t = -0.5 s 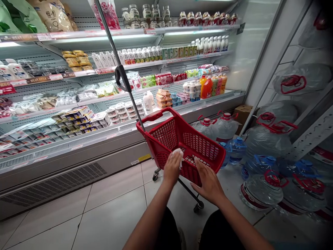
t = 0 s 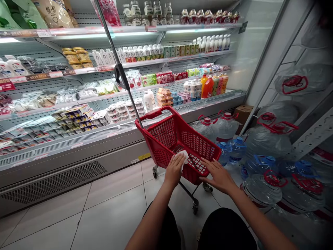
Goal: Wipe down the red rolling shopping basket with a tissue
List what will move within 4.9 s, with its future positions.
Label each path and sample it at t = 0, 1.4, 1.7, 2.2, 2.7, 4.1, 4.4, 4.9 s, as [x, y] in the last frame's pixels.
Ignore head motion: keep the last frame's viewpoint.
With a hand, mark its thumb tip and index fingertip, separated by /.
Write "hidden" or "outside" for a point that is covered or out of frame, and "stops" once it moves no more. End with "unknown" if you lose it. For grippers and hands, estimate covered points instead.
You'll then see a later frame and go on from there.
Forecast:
red rolling shopping basket: [178, 144] [173, 146] [170, 146] [171, 147] [173, 148] [172, 150] [174, 151] [174, 151]
white tissue: [183, 156] [165, 171] [154, 169] [145, 172] [158, 166] [191, 148] [170, 162] [194, 151]
left hand: [179, 165]/[187, 156] [160, 181]/[166, 168] [155, 179]/[157, 166] [143, 180]/[146, 169] [159, 176]/[161, 164] [197, 158]/[199, 147] [168, 174]/[175, 161] [201, 162]/[203, 149]
right hand: [202, 177]/[200, 161] [186, 172]/[179, 161] [168, 176]/[165, 162] [171, 168]/[165, 156] [173, 172]/[172, 154] [196, 152]/[196, 137] [200, 154]/[200, 138] [200, 155]/[200, 139]

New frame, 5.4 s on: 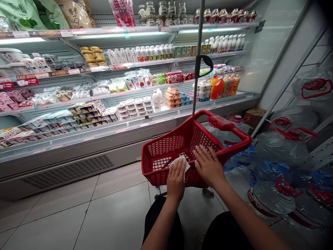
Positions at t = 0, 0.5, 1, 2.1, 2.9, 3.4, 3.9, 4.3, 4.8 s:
red rolling shopping basket: [188, 151] [198, 147] [202, 147] [184, 144] [194, 143] [197, 145] [196, 147] [196, 147] [199, 145]
white tissue: [182, 162] [156, 162] [184, 160] [173, 170] [171, 163] [185, 172] [192, 176] [182, 156] [196, 167]
left hand: [178, 174]/[185, 161] [154, 175]/[159, 161] [181, 168]/[190, 157] [170, 179]/[178, 168] [168, 171]/[175, 163] [180, 184]/[190, 173] [191, 191]/[198, 181] [183, 167]/[187, 159] [198, 178]/[202, 171]
right hand: [196, 161]/[192, 149] [197, 160]/[192, 149] [200, 161]/[197, 160] [183, 164]/[179, 157] [185, 176]/[185, 160] [197, 167]/[199, 153] [200, 168]/[201, 154] [202, 167]/[202, 153] [201, 171]/[204, 156]

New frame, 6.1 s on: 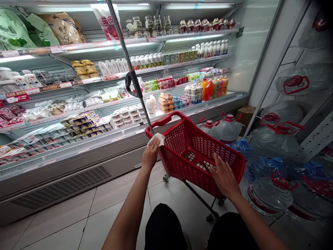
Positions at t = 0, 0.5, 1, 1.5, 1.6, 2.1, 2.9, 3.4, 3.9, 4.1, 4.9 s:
red rolling shopping basket: [197, 153] [196, 152] [190, 149] [178, 148] [178, 148] [179, 148] [182, 148] [186, 147] [191, 149] stops
white tissue: [158, 140] [173, 148] [191, 171] [165, 154] [167, 157] [165, 167] [157, 169] [170, 171] [164, 173] [159, 172] [171, 165]
left hand: [158, 148]/[162, 139] [172, 158]/[177, 150] [197, 187]/[203, 179] [168, 162]/[171, 154] [169, 166]/[171, 157] [167, 179]/[171, 169] [158, 178]/[160, 167] [173, 183]/[176, 171] [167, 183]/[169, 172] [164, 183]/[165, 171] [174, 175]/[177, 164]
right hand: [211, 169]/[215, 155] [205, 173]/[207, 157] [195, 175]/[197, 160] [183, 179]/[180, 162] [180, 178]/[179, 160] [189, 176]/[184, 160] [186, 167]/[185, 154] [185, 175]/[184, 159] [182, 174]/[179, 160] [179, 178]/[178, 161] [192, 170]/[190, 154]

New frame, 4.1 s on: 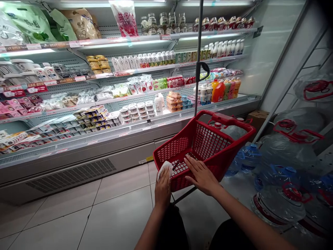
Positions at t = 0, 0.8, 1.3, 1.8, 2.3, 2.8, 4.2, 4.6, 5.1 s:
white tissue: [166, 169] [178, 163] [175, 161] [191, 158] [212, 155] [189, 162] [184, 170] [169, 168] [187, 179]
left hand: [170, 180]/[172, 169] [181, 173]/[185, 162] [179, 169]/[181, 158] [195, 167]/[199, 156] [217, 165]/[220, 153] [194, 172]/[197, 160] [187, 177]/[189, 168] [170, 173]/[173, 170] [191, 189]/[194, 183]
right hand: [186, 177]/[186, 160] [200, 170]/[199, 154] [206, 165]/[207, 149] [222, 161]/[225, 145] [223, 161]/[226, 144] [201, 166]/[204, 151] [189, 171]/[188, 158] [193, 171]/[188, 160] [199, 167]/[201, 155]

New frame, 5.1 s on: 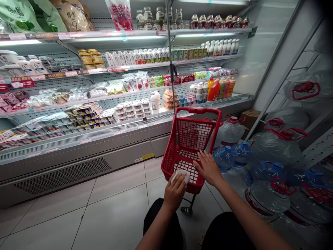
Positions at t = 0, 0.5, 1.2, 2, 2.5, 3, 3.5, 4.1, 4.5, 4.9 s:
white tissue: [182, 176] [175, 172] [180, 168] [179, 158] [202, 176] [189, 154] [185, 155] [205, 167] [175, 146] [203, 169]
left hand: [185, 185]/[189, 179] [174, 180]/[180, 175] [180, 175]/[185, 170] [184, 163]/[184, 163] [205, 188]/[205, 184] [185, 160]/[189, 156] [179, 161]/[184, 155] [200, 175]/[204, 169] [171, 151]/[175, 145] [204, 180]/[207, 174]
right hand: [193, 164]/[196, 152] [196, 173]/[196, 158] [202, 168]/[199, 155] [194, 174]/[194, 159] [207, 165]/[211, 153] [210, 164]/[214, 152] [209, 165]/[214, 152] [209, 168]/[212, 154] [210, 168]/[213, 155] [204, 172]/[207, 157]

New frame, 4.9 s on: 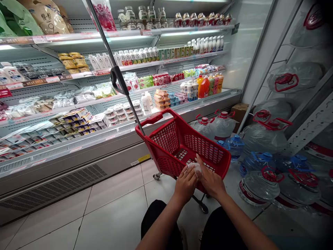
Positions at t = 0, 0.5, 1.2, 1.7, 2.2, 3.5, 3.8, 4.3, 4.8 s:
red rolling shopping basket: [184, 147] [182, 147] [181, 147] [183, 147] [184, 150] [191, 150] [188, 149] [187, 151] [188, 152]
white tissue: [195, 168] [159, 145] [191, 177] [203, 184] [204, 168] [200, 163] [184, 162] [222, 172] [189, 166]
left hand: [196, 179]/[199, 173] [159, 150]/[161, 143] [198, 182]/[198, 176] [169, 158]/[171, 152] [180, 162]/[179, 154] [178, 169]/[178, 147] [172, 165]/[171, 145] [174, 163]/[174, 148] [172, 162]/[173, 148]
right hand: [197, 171]/[198, 155] [194, 173]/[196, 157] [197, 181]/[192, 166] [212, 190]/[198, 180] [214, 173]/[209, 161] [193, 166]/[186, 153] [179, 164]/[172, 153] [218, 175]/[211, 163] [190, 171]/[181, 160]

